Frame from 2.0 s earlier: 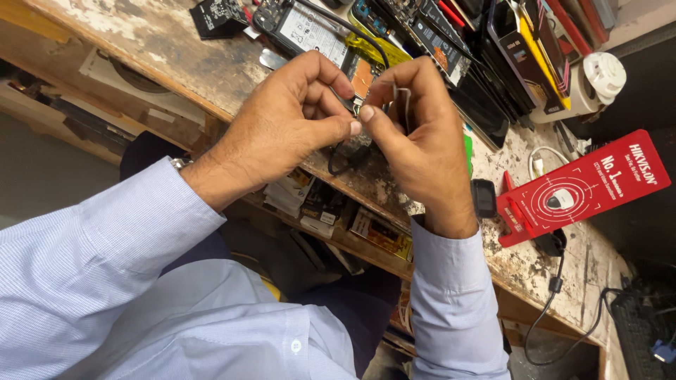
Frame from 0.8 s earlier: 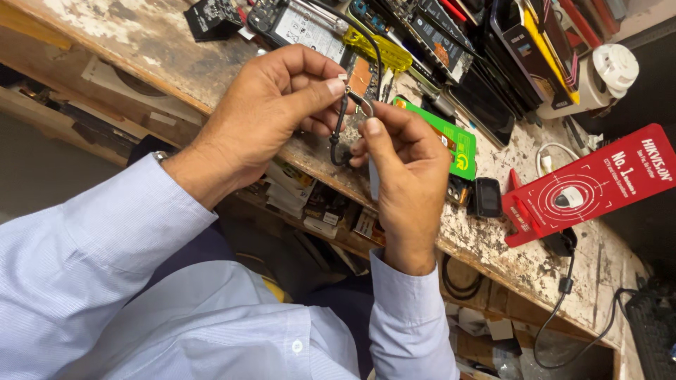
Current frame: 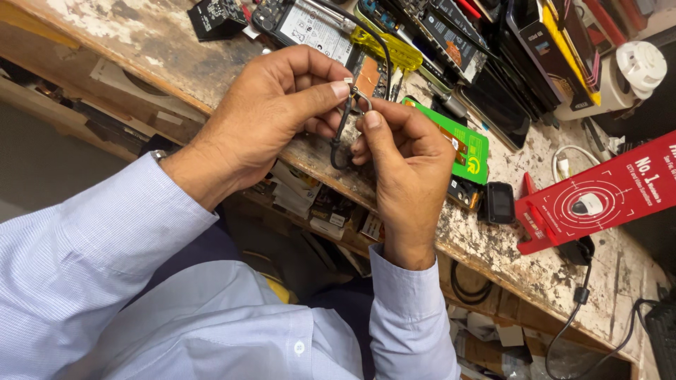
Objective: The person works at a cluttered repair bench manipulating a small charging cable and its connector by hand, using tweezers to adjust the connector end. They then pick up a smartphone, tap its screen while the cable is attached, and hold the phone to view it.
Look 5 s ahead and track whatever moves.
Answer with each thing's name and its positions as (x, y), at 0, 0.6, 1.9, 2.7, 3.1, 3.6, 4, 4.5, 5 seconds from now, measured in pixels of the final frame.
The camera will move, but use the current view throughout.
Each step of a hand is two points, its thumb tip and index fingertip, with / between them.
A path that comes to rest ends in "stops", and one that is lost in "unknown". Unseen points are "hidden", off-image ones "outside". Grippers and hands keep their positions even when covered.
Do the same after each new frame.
black cable with small white connector: (336, 161) (340, 171) (345, 170) (351, 162) (347, 156) (345, 159) (356, 159) (358, 165) (355, 166)
curved metal tweezers: (369, 110) (370, 111) (404, 135) (390, 119) (385, 115) (384, 115) (388, 111) (431, 130) (401, 151)
left hand: (341, 86)/(347, 81) (342, 90)/(352, 92) (336, 89)/(345, 88) (335, 98)/(340, 97) (337, 97)/(340, 98) (338, 95)/(340, 99) (340, 102)/(340, 105) stops
right hand: (371, 114)/(368, 102) (372, 117)/(368, 108) (357, 120)/(379, 101) (361, 106)/(359, 97) (355, 105)/(357, 105) (352, 103)/(356, 106) (363, 106)/(364, 113) (408, 109)/(407, 109) (386, 124)/(394, 104)

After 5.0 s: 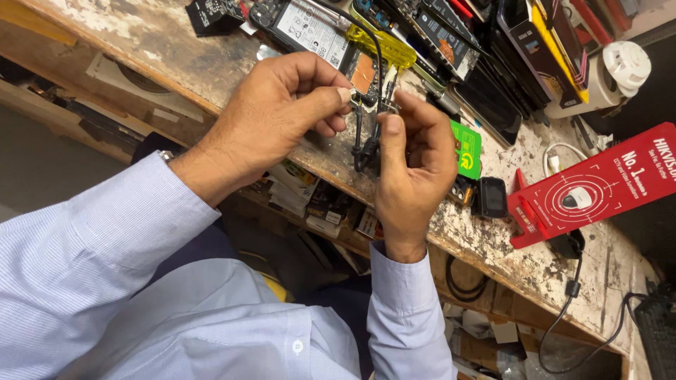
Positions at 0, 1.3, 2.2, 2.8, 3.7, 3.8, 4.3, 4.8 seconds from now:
black cable with small white connector: (360, 161) (355, 164) (345, 165) (349, 169) (353, 170) (353, 170) (353, 164) (342, 161)
curved metal tweezers: (407, 146) (374, 110) (361, 106) (358, 106) (357, 107) (357, 107) (355, 101) (356, 95)
left hand: (342, 94)/(347, 95) (343, 95)/(347, 95) (339, 94)/(345, 88) (337, 95)/(343, 89) (340, 99)/(343, 92) (340, 99)/(343, 93) (338, 93)/(343, 89) (350, 106)/(342, 84)
right hand: (392, 119)/(400, 98) (374, 113)/(381, 103) (364, 110)/(363, 104) (362, 108)/(359, 108) (361, 108)/(358, 108) (362, 108)/(359, 108) (359, 102)/(357, 103) (360, 97)/(358, 100)

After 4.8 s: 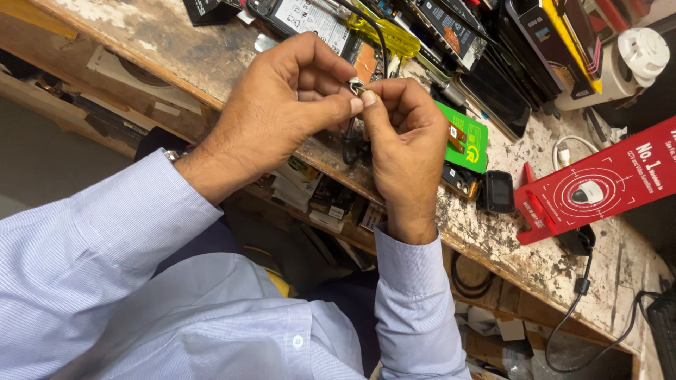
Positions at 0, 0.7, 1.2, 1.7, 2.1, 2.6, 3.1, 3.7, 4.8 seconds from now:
left hand: (356, 102)/(348, 80) (353, 102)/(346, 82) (352, 100)/(341, 84) (353, 97)/(336, 86) (337, 83)/(341, 75) (335, 78)/(339, 72) (336, 78)/(340, 73) (335, 79)/(339, 75) (343, 90)/(350, 88)

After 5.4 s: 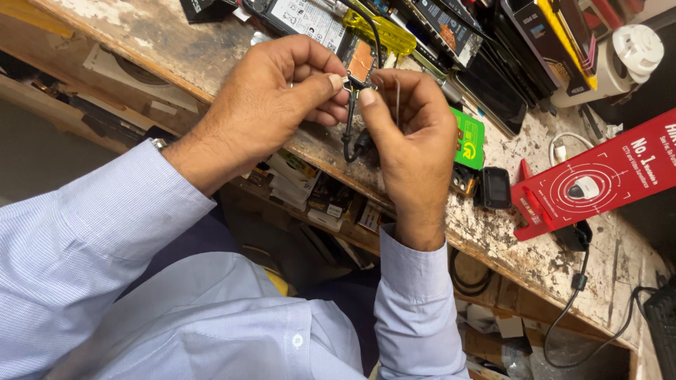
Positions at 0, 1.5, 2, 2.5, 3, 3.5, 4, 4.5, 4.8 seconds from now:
black cable with small white connector: (350, 156) (368, 113) (342, 128) (333, 137) (326, 137) (315, 143) (322, 142) (327, 145) (323, 147)
curved metal tweezers: (397, 103) (380, 107) (380, 110) (400, 108) (396, 114) (383, 119) (380, 104) (409, 112) (396, 108)
left hand: (332, 77)/(341, 78) (332, 60)/(329, 62) (341, 62)/(341, 69) (353, 69)/(352, 81) (349, 64)/(337, 78) (340, 64)/(327, 82) (334, 78)/(336, 83) (340, 80)/(341, 84) (342, 86)/(341, 89)
right hand: (369, 90)/(374, 80) (337, 86)/(364, 83) (343, 89)/(362, 85) (354, 87)/(365, 65) (352, 84)/(360, 69) (338, 87)/(348, 80) (347, 83)/(356, 85) (372, 89)/(392, 73) (359, 81)/(382, 72)

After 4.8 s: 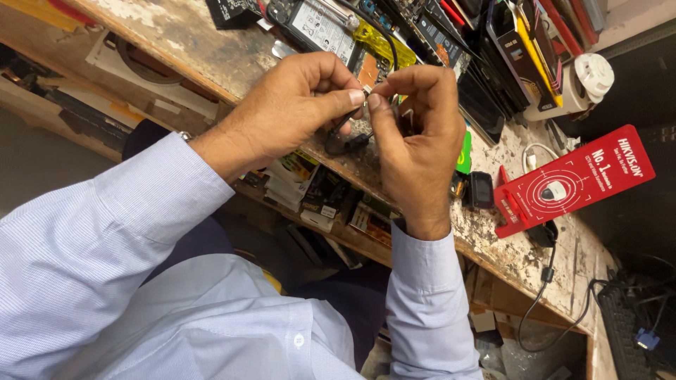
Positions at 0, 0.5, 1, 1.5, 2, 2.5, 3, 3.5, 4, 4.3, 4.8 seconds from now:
curved metal tweezers: (408, 119) (407, 117) (396, 109) (402, 104) (402, 120) (410, 117) (414, 121) (389, 105) (421, 108) (398, 108) (429, 96)
right hand: (375, 95)/(397, 88) (373, 98)/(399, 86) (374, 103)/(387, 90) (376, 95)/(390, 84) (369, 106)/(378, 97) (377, 99)/(379, 109) (384, 105)/(392, 98) (374, 95)/(379, 98) (384, 92)/(384, 97) (370, 96)/(377, 97) (403, 74)/(403, 86)

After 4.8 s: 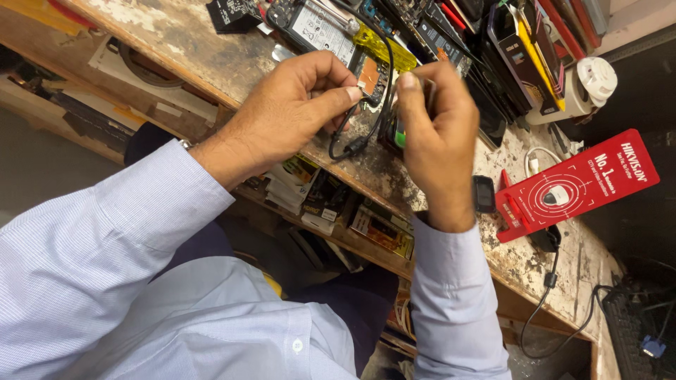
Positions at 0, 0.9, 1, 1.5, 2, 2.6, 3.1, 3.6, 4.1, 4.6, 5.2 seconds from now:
black cable with small white connector: (341, 156) (340, 156) (341, 156) (342, 157) (344, 159) (347, 165) (345, 169) (345, 172) (357, 174) (351, 173) (333, 121)
curved metal tweezers: (431, 99) (373, 166) (373, 164) (376, 163) (380, 137) (394, 157) (394, 158) (396, 161) (397, 161) (404, 161) (412, 161)
left hand: (358, 95)/(356, 97) (355, 87)/(357, 86) (354, 87)/(356, 88) (354, 85)/(356, 87) (353, 89)/(358, 86) (352, 91)/(359, 94) (352, 92)/(361, 95) (351, 94)/(362, 97) (351, 95)/(361, 99) (350, 91)/(357, 93) (318, 28)/(322, 28)
right hand: (405, 77)/(404, 89) (375, 123)/(376, 108) (376, 121)/(376, 106) (380, 117)/(376, 104) (379, 110)/(375, 101) (381, 114)/(376, 107) (379, 113)/(373, 108) (380, 115)/(374, 109) (380, 114)/(374, 108) (393, 118)/(381, 108) (395, 139)/(398, 105)

